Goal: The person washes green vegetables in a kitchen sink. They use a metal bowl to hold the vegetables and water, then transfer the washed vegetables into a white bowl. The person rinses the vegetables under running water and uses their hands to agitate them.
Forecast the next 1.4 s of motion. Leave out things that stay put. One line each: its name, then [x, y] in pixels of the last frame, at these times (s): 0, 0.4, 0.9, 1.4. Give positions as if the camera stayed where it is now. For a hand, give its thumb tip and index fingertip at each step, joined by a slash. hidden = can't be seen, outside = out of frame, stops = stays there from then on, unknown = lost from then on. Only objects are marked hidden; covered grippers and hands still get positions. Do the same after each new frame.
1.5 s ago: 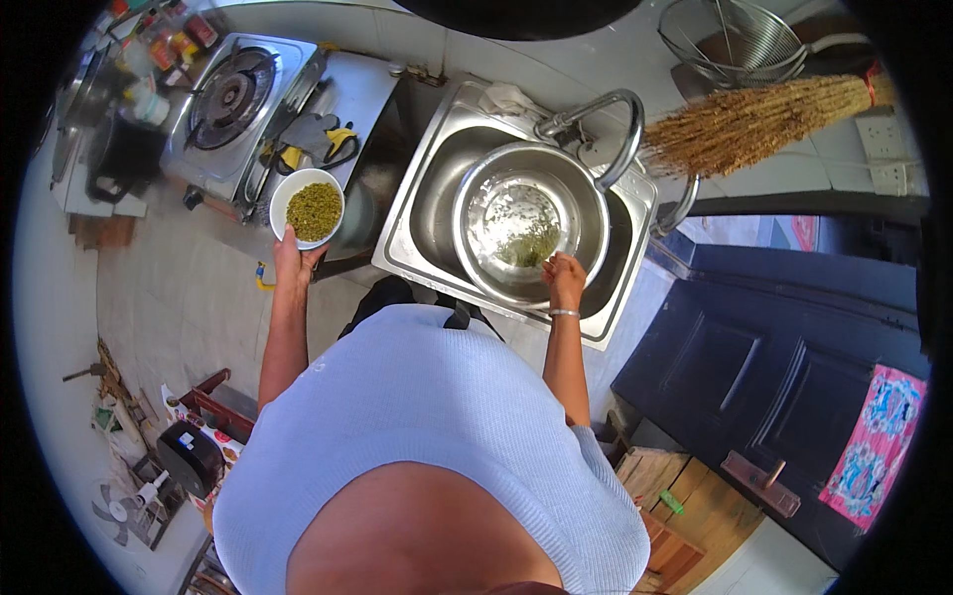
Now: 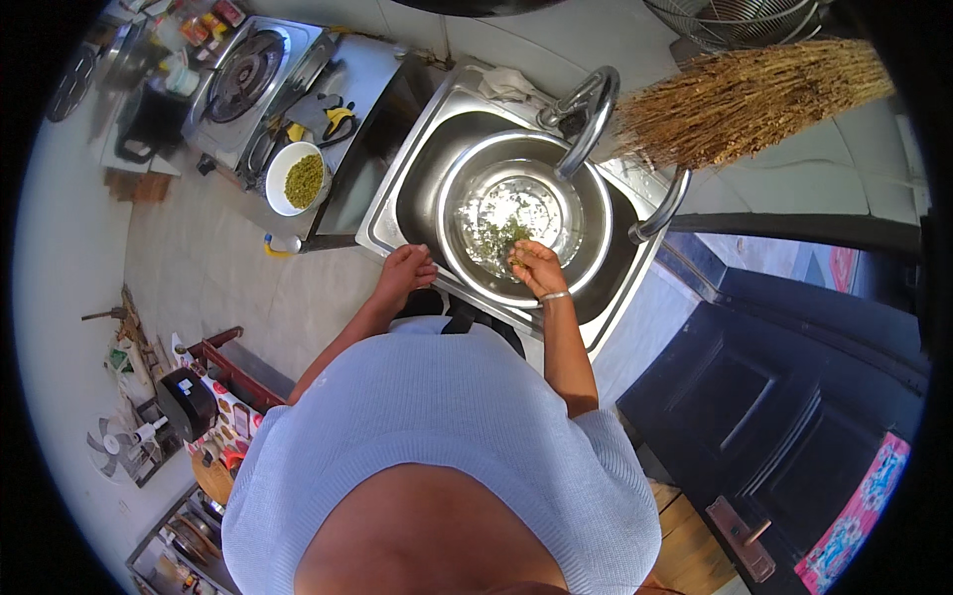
handful of green beans: [515, 256] [536, 249] [346, 174] hidden
left hand: [422, 247]/[426, 254] [399, 253]/[405, 259] [340, 242]/[350, 248] [316, 258]/[325, 261]
right hand: [519, 251]/[516, 243] [542, 238]/[535, 236] [344, 154]/[338, 158] [293, 188]/[288, 184]

